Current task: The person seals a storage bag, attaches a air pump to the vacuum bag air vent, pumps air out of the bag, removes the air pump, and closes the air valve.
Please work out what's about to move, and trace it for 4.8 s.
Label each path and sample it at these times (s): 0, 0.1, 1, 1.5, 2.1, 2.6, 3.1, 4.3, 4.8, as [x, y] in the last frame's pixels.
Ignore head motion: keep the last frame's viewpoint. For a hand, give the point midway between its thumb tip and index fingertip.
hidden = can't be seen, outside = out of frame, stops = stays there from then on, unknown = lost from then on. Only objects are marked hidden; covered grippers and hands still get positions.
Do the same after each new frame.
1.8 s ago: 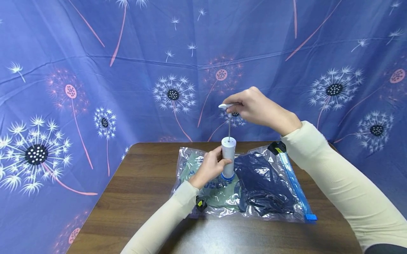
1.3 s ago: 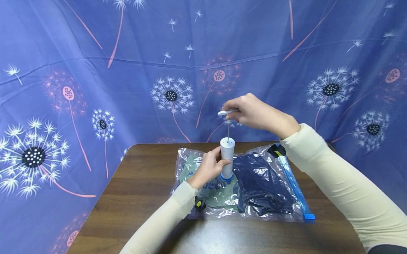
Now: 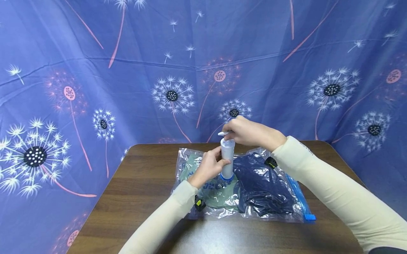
right hand: [230, 139] [229, 136] [224, 104] [227, 135] [227, 139] [227, 140] [227, 140] [227, 103] [226, 128]

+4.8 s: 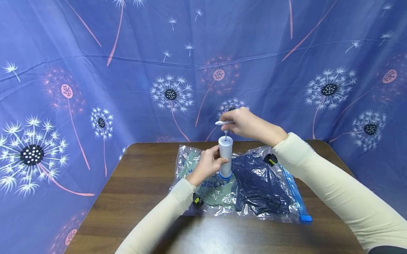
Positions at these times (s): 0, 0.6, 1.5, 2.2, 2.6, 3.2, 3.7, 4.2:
left hand: [232, 154] [232, 154] [233, 155] [235, 155] [234, 156] [234, 157] [221, 174] [215, 184]
right hand: [225, 127] [224, 136] [225, 124] [227, 122] [226, 136] [226, 142] [226, 153] [226, 155]

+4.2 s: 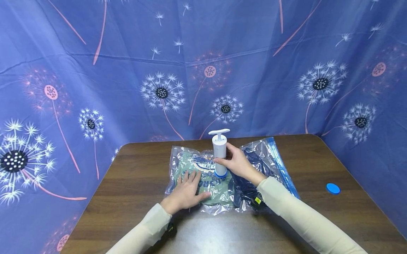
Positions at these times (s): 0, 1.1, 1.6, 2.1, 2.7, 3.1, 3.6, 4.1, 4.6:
left hand: [209, 183] [211, 187] [211, 187] [221, 165] [224, 162] [226, 162] stops

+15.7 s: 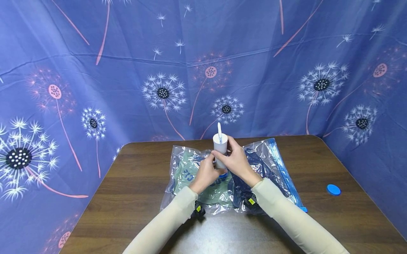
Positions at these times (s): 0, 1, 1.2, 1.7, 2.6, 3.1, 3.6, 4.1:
white hand air pump: [221, 152] [219, 154] [218, 155] [220, 152] [238, 145] [270, 144] [284, 147] [295, 148]
left hand: [228, 164] [216, 175] [215, 182] [213, 184] [210, 185] [209, 186] unknown
right hand: [220, 144] [219, 154] [219, 154] [221, 152] [240, 144] [271, 142] [285, 144] [297, 141]

